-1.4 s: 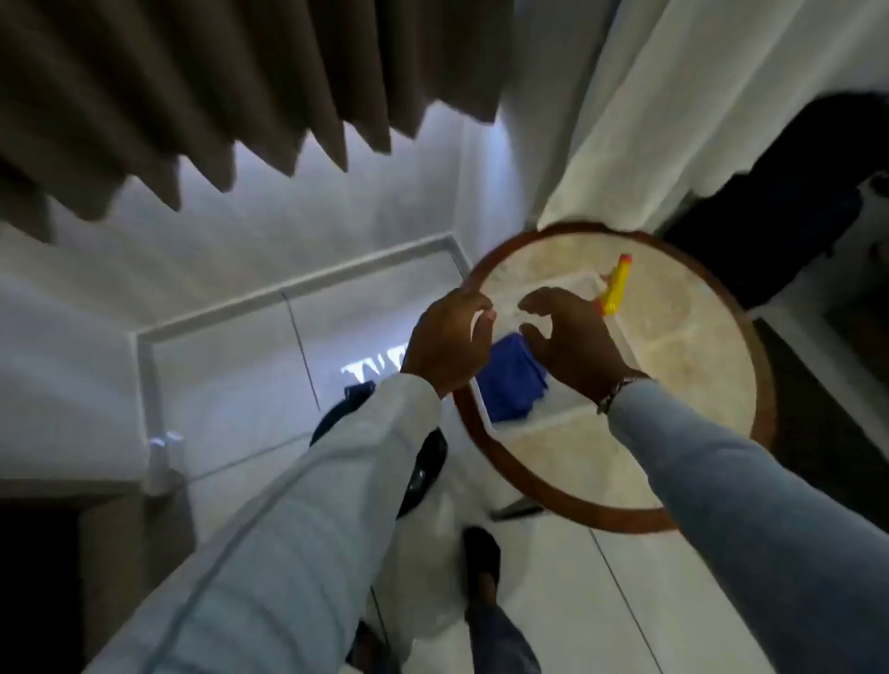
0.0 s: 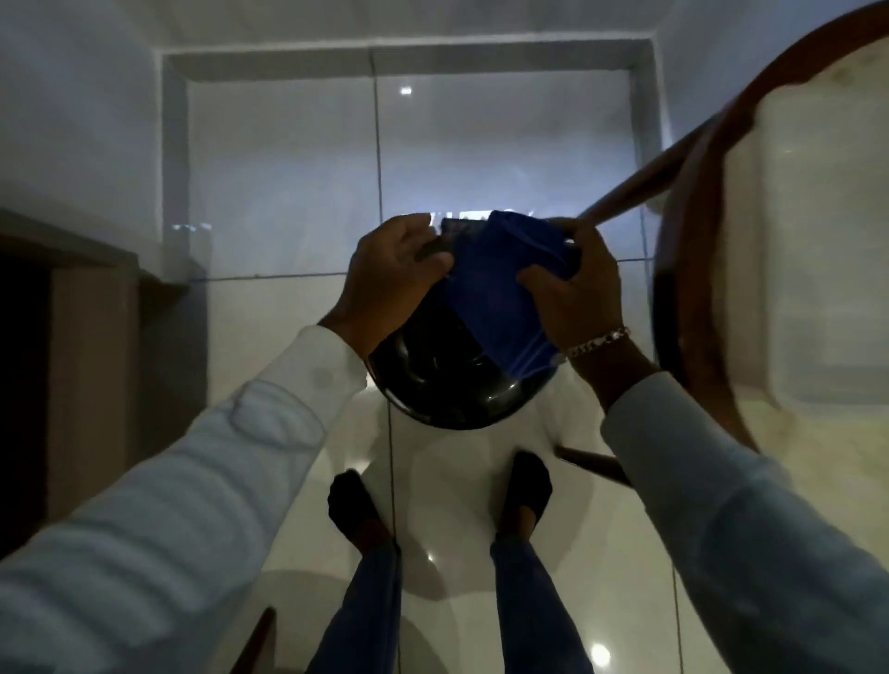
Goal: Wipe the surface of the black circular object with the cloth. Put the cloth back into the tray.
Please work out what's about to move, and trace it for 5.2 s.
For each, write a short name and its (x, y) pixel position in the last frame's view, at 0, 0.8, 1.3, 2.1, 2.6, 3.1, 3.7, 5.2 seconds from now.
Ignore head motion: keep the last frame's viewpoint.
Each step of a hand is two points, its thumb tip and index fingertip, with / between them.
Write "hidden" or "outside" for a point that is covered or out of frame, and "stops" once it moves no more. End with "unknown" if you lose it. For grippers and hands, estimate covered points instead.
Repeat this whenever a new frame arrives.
blue cloth: (506, 292) (465, 322) (465, 328) (448, 344) (475, 343) (512, 356) (504, 368) (831, 259)
left hand: (446, 259)/(432, 224) (414, 387)/(408, 274) (415, 386)/(409, 274) (415, 388)/(413, 276) (416, 387)/(411, 273) (419, 387)/(414, 273) (423, 386)/(408, 271) outside/(888, 268)
right hand: (530, 268)/(545, 221) (434, 349)/(450, 302) (438, 347)/(458, 303) (426, 366)/(437, 324) (452, 362)/(461, 324) (493, 342)/(544, 321) (476, 359)/(536, 336) (866, 249)/outside

